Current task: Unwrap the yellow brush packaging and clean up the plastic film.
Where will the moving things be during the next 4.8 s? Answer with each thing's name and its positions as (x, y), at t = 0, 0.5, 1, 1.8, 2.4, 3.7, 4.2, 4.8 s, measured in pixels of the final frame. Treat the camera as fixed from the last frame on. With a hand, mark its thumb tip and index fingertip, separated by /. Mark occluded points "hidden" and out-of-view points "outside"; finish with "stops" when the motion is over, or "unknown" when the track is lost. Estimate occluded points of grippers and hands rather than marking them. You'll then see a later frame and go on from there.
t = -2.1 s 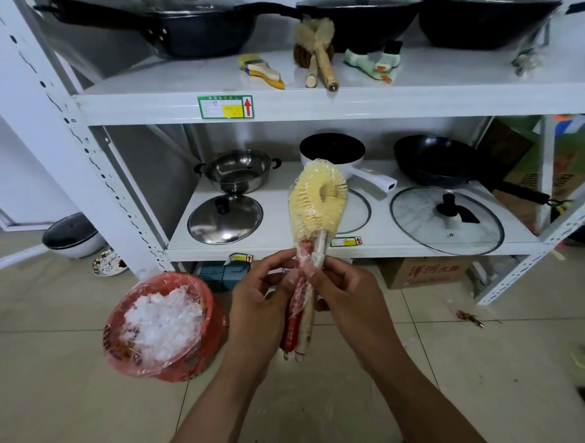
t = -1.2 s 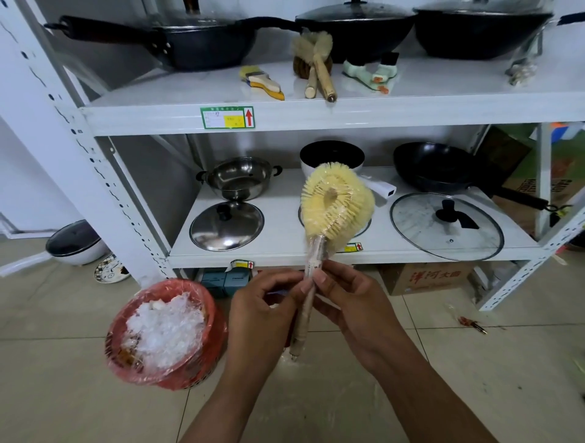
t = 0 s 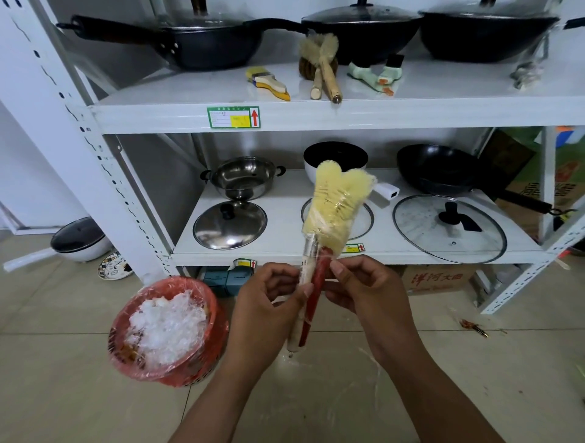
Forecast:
pair of yellow-bristled brushes: (321, 245) (321, 251) (318, 251) (330, 257) (352, 284) (317, 274) (310, 272) (300, 276)
clear plastic film: (324, 237) (323, 245) (321, 246) (331, 251) (354, 277) (315, 270) (304, 272) (291, 278)
left hand: (310, 287)/(300, 276) (316, 287)/(304, 275) (305, 284)/(301, 274) (308, 291)/(314, 281) (328, 324)/(334, 317) (296, 278)/(292, 286) (282, 273)/(285, 277) (269, 271)/(276, 269)
right hand: (335, 265)/(332, 269) (334, 264)/(333, 269) (336, 264)/(335, 271) (341, 251)/(320, 265) (352, 252)/(346, 245) (289, 305)/(291, 299) (300, 294)/(302, 289) (298, 309)/(298, 294)

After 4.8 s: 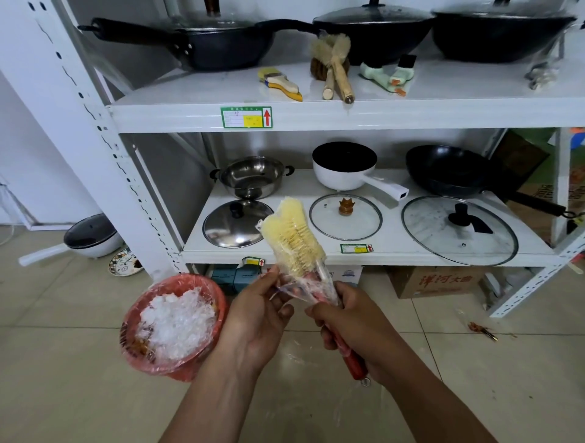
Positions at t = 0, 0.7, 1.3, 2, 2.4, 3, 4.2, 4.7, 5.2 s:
pair of yellow-bristled brushes: (311, 274) (309, 284) (314, 280) (325, 264) (334, 260) (341, 255) (333, 263) (359, 263) (373, 262)
clear plastic film: (303, 276) (292, 278) (273, 269) (303, 261) (312, 261) (321, 269) (296, 268) (298, 276) (298, 283)
left hand: (280, 269)/(288, 267) (260, 255)/(277, 262) (212, 267)/(222, 269) (316, 278)/(321, 285) (310, 271)/(314, 276) (293, 267)/(296, 275) (235, 257)/(256, 268) (217, 251)/(239, 266) (211, 248)/(234, 258)
right hand: (309, 307)/(309, 293) (314, 318)/(310, 302) (314, 312)/(314, 296) (333, 275)/(322, 278) (329, 270)/(318, 280) (324, 278)/(324, 277) (327, 273)/(319, 278) (326, 278)/(327, 278) (340, 268)/(348, 277)

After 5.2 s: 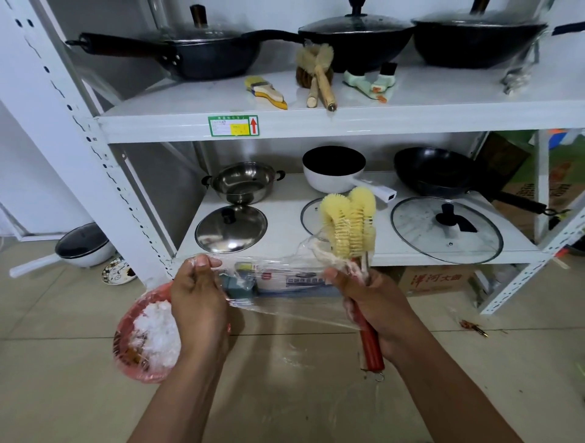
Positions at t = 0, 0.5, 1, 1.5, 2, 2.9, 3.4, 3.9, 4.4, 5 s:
pair of yellow-bristled brushes: (356, 263) (366, 258) (362, 257) (374, 251) (382, 252) (374, 254) (327, 270) (335, 270) (345, 265) (349, 248)
clear plastic film: (285, 286) (297, 284) (288, 285) (300, 285) (307, 291) (301, 294) (323, 308) (299, 320) (296, 316) (307, 295)
left hand: (199, 255)/(222, 263) (219, 276)/(223, 281) (213, 260)/(214, 262) (221, 295)/(216, 278) (247, 278)/(245, 282) (233, 284)/(218, 275) (300, 297)/(294, 264) (291, 282)/(291, 279) (264, 264)/(265, 273) (306, 284)/(303, 306)
right hand: (325, 270)/(334, 279) (351, 247)/(349, 275) (347, 250)/(353, 276) (361, 245)/(365, 270) (367, 246)/(378, 273) (358, 250)/(362, 272) (313, 278)/(322, 285) (320, 273)/(329, 282) (328, 268)/(353, 284) (333, 276)/(338, 261)

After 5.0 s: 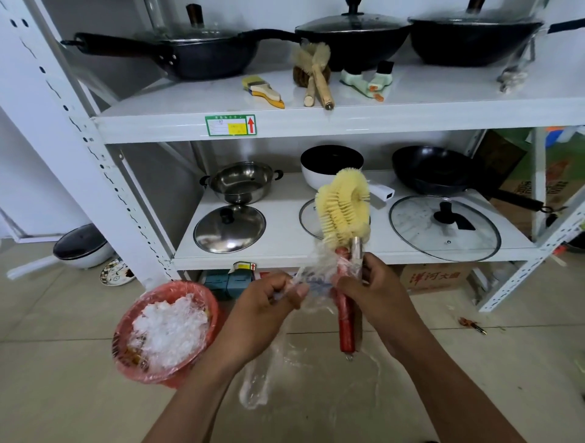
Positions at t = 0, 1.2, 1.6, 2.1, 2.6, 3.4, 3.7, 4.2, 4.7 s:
pair of yellow-bristled brushes: (347, 247) (363, 249) (328, 256) (324, 268) (332, 264) (344, 260) (343, 260) (342, 274) (340, 275)
clear plastic film: (306, 294) (291, 276) (311, 293) (297, 301) (299, 291) (295, 285) (289, 282) (301, 300) (315, 302)
left hand: (305, 283)/(302, 304) (260, 253)/(270, 270) (294, 288)/(291, 257) (315, 288)/(311, 305) (302, 274)/(296, 302) (274, 258)/(270, 281) (254, 252)/(258, 271) (280, 267)/(272, 253) (305, 270)/(320, 277)
right hand: (332, 275)/(337, 260) (342, 257)/(346, 269) (324, 276)/(315, 282) (313, 292)/(313, 276) (322, 282)/(316, 282) (321, 278)/(330, 282) (322, 277)/(329, 281) (319, 274)/(330, 293) (315, 281)/(319, 291)

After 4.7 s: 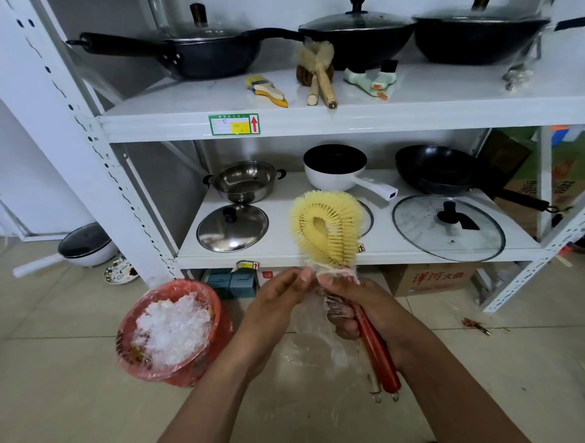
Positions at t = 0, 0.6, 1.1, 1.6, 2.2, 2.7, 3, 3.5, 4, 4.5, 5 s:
pair of yellow-bristled brushes: (343, 274) (340, 281) (335, 282) (344, 271) (352, 260) (341, 270) (336, 272) (344, 273) (342, 273) (347, 267) (342, 263)
clear plastic film: (318, 301) (297, 295) (291, 302) (314, 299) (306, 296) (303, 299) (326, 314) (295, 298) (305, 314) (311, 322) (288, 280)
left hand: (308, 270)/(323, 276) (256, 258)/(262, 264) (225, 261)/(235, 268) (320, 283)/(321, 293) (298, 267)/(292, 286) (306, 290)/(304, 272) (325, 289)/(324, 289) (257, 252)/(262, 261) (292, 258)/(283, 254) (318, 301)/(321, 310) (264, 256)/(271, 254)
right hand: (318, 280)/(322, 291) (318, 305)/(334, 305) (316, 303)/(323, 303) (330, 281)/(328, 280) (332, 264)/(341, 282) (318, 293)/(332, 296) (316, 295)/(329, 298) (329, 300)/(339, 299) (325, 298)/(334, 293) (322, 300)/(338, 293) (308, 286)/(320, 287)

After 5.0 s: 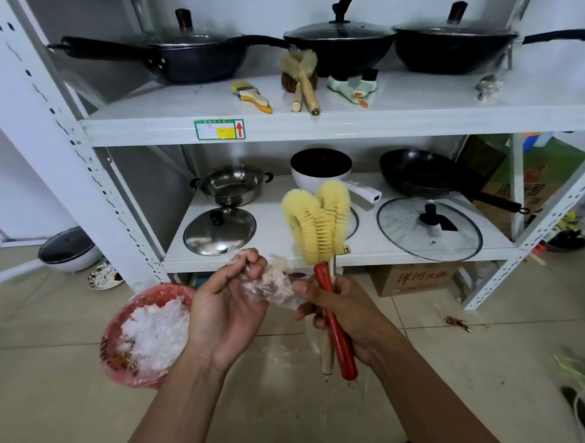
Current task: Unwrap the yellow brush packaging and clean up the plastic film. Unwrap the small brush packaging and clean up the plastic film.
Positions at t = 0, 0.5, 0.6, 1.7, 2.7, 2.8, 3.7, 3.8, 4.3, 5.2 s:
pair of yellow-bristled brushes: (324, 264) (329, 261) (325, 260) (321, 267) (188, 284) (177, 282) (210, 260) (243, 230) (455, 65) (422, 61)
clear plastic film: (272, 281) (283, 294) (283, 290) (284, 291) (132, 316) (121, 321) hidden hidden hidden hidden
left hand: (248, 259)/(255, 256) (304, 297)/(307, 305) (291, 285)/(300, 293) (272, 256)/(303, 268) (129, 320)/(125, 303) (118, 313)/(120, 304) (149, 294)/(143, 263) (178, 263)/(168, 230) (407, 91)/(378, 60) (414, 72)/(399, 46)
right hand: (292, 287)/(304, 288) (295, 284)/(309, 281) (294, 284)/(305, 284) (292, 295)/(301, 287) (162, 312)/(171, 305) (153, 310)/(163, 303) (191, 291)/(201, 293) (223, 267)/(238, 266) (431, 101)/(438, 99) (437, 68)/(442, 68)

